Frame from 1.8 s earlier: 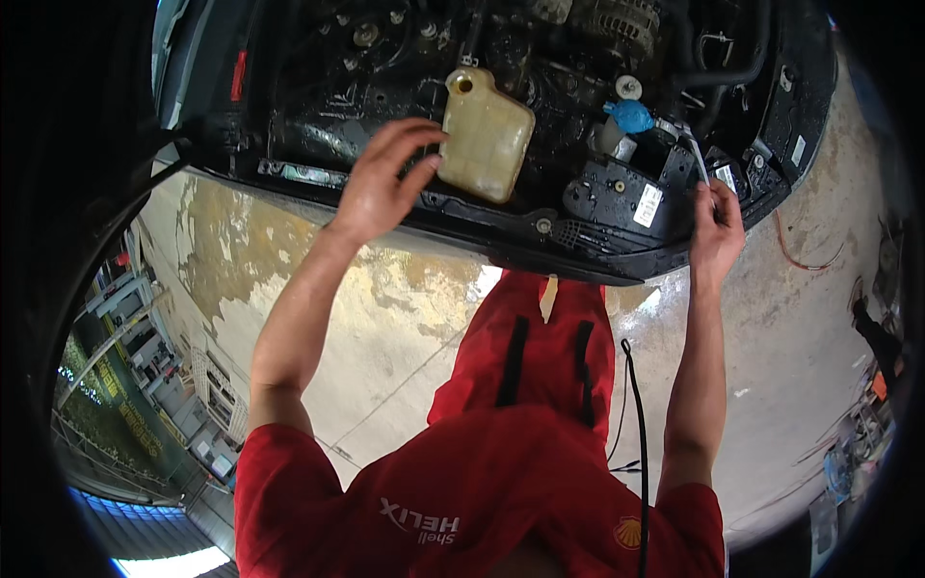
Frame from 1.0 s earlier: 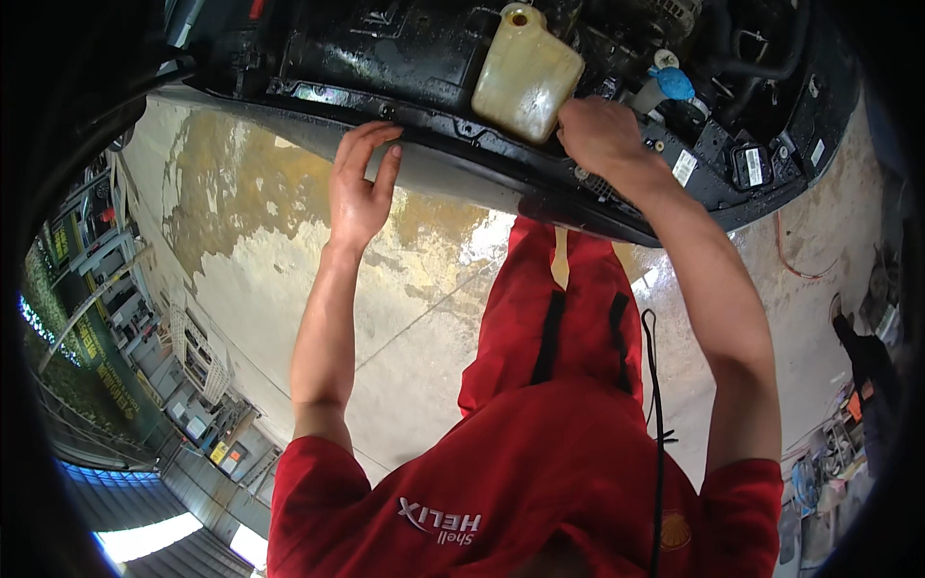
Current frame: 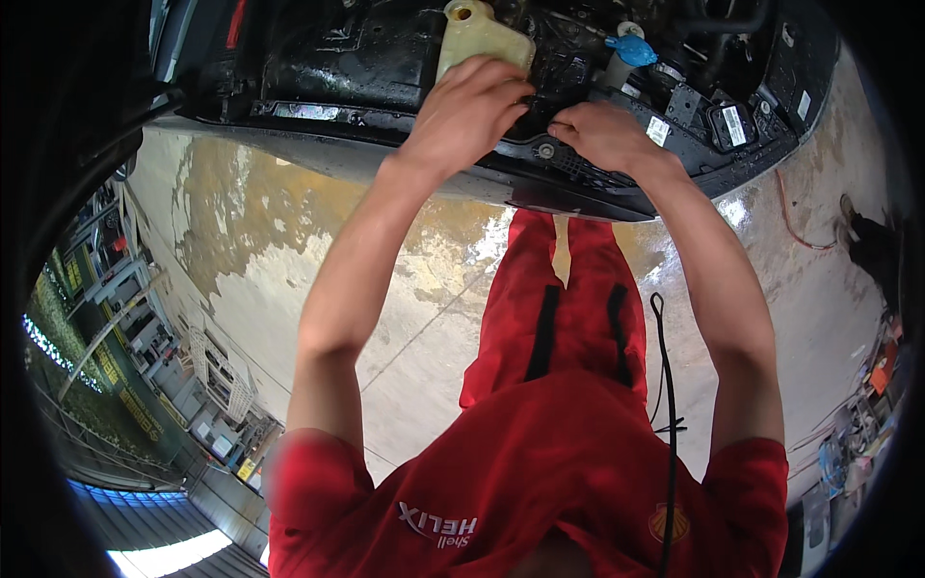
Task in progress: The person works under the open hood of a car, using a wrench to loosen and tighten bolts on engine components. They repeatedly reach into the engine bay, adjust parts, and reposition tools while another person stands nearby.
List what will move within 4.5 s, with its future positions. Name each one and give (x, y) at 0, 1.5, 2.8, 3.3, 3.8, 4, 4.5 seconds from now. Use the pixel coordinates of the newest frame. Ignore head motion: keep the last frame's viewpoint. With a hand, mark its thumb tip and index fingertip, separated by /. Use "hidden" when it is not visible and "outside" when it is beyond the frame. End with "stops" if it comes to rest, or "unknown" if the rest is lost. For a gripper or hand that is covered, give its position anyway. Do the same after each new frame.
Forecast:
left hand: (515, 113)/(522, 96) (519, 113)/(521, 115) (515, 122)/(517, 125) (515, 116)/(520, 118) (515, 114)/(520, 117) (508, 113)/(510, 116) (520, 118)/(522, 116)
right hand: (552, 131)/(560, 130) (501, 126)/(500, 110) (562, 141)/(563, 134) (525, 137)/(519, 130) (524, 129)/(518, 116) (513, 131)/(505, 121) (527, 129)/(518, 111)

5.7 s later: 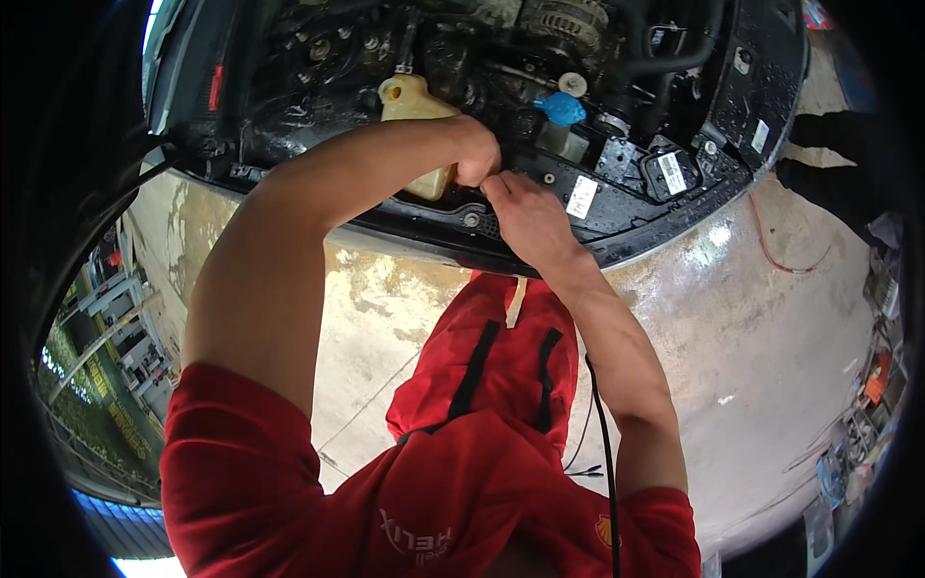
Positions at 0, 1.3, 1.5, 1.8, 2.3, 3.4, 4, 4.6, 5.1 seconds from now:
silver metal wrench: hidden hidden hidden hidden (532, 190) (700, 164) (719, 162) (696, 161) (697, 159)
left hand: (457, 181)/(471, 181) (459, 178)/(470, 177) (470, 176)/(476, 177) (456, 182)/(466, 180) (463, 184)/(465, 176) (433, 187)/(437, 184) (434, 188)/(439, 186) (436, 187)/(447, 185) (441, 184)/(450, 183)
right hand: (495, 202)/(494, 192) (504, 197)/(503, 189) (461, 196)/(458, 185) (492, 199)/(490, 194) (567, 204)/(571, 197) (703, 207)/(701, 196) (699, 203)/(694, 168) (665, 175)/(661, 172) (667, 174)/(665, 173)

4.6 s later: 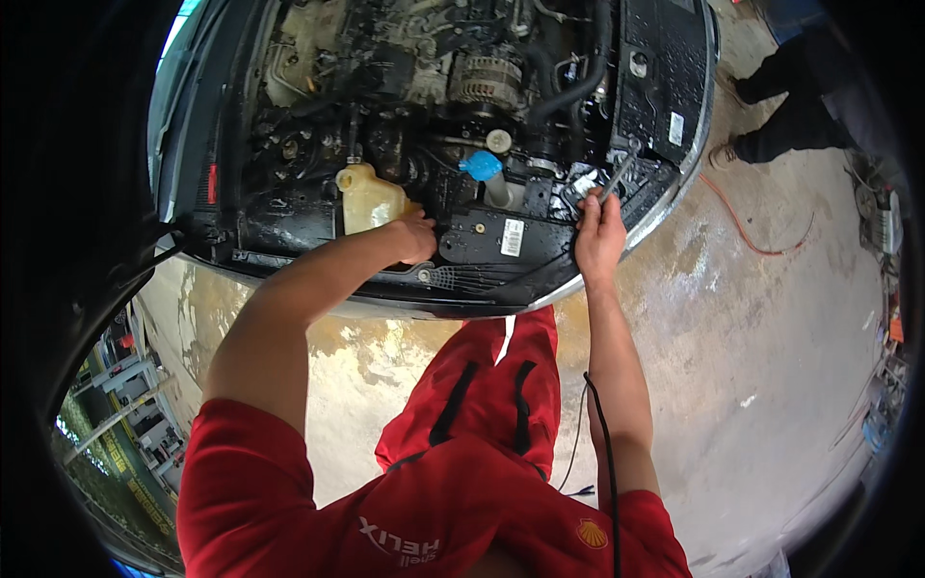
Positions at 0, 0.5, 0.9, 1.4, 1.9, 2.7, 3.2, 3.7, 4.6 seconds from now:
left hand: (405, 255)/(415, 252) (408, 252)/(417, 250) (420, 251)/(426, 247) (424, 254)/(436, 245) (429, 251)/(437, 244) (432, 249)/(432, 246) (428, 251)/(439, 244) (441, 245)/(445, 238) (440, 246)/(442, 240)

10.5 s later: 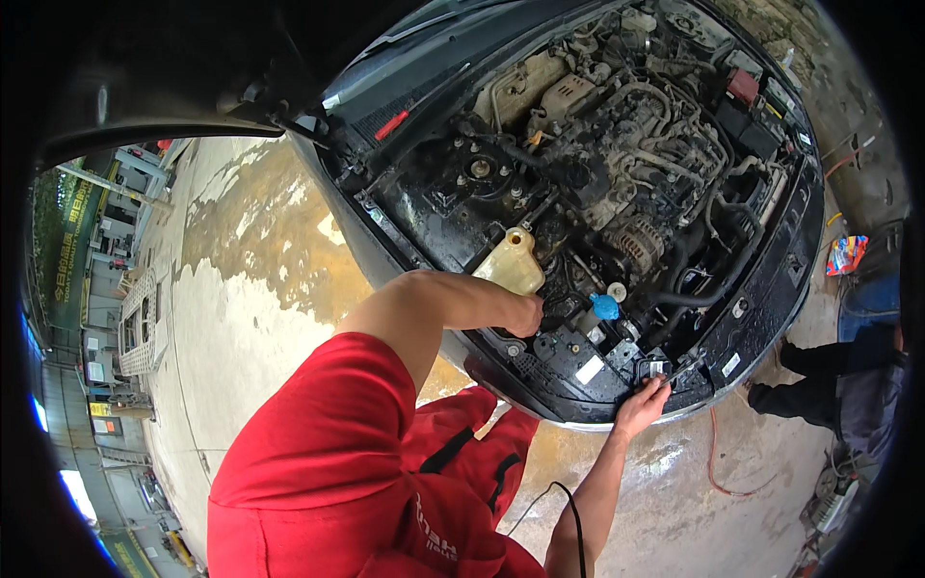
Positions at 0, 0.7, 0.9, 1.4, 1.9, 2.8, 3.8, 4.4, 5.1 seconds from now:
left hand: (515, 326)/(515, 322) (512, 325)/(511, 322) (513, 324)/(511, 321) (511, 323)/(511, 320) (502, 321)/(508, 321) (503, 322)/(501, 319) (491, 317)/(499, 320) (499, 320)/(502, 321) (502, 320)/(503, 319)

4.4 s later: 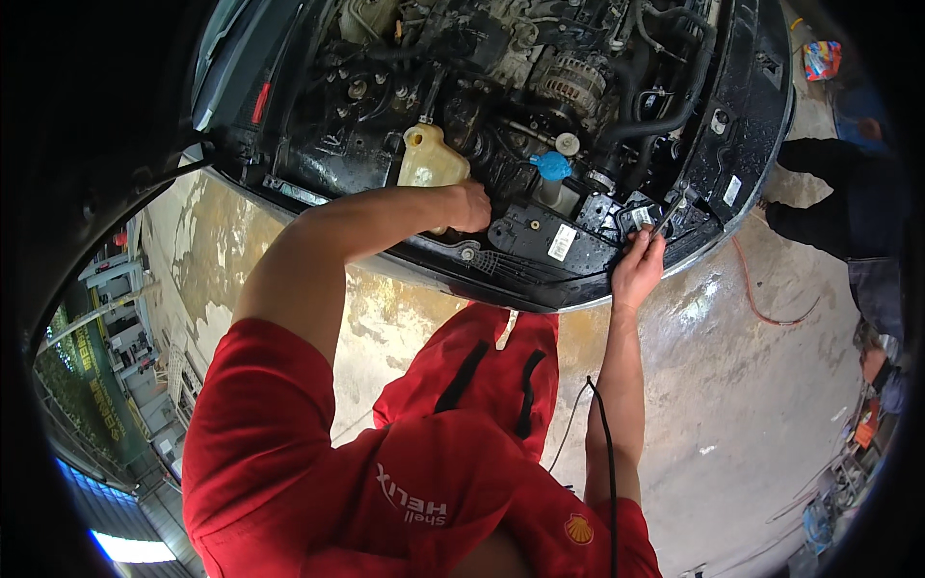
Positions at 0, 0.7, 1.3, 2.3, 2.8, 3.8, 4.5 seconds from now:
silver metal wrench: (668, 215) (666, 217) hidden (640, 199) (647, 208) (658, 215) (635, 176)
left hand: (460, 222)/(465, 221) (461, 221)/(464, 219) (455, 219)/(452, 216) (443, 214)/(444, 211) (447, 223)/(446, 226) (469, 219)/(469, 218) (317, 93)/(313, 86)
right hand: (643, 232)/(640, 229) (644, 232)/(642, 227) (634, 232)/(635, 228) (623, 226)/(628, 223) (629, 231)/(629, 228) (638, 234)/(634, 232) (608, 198)/(597, 195)

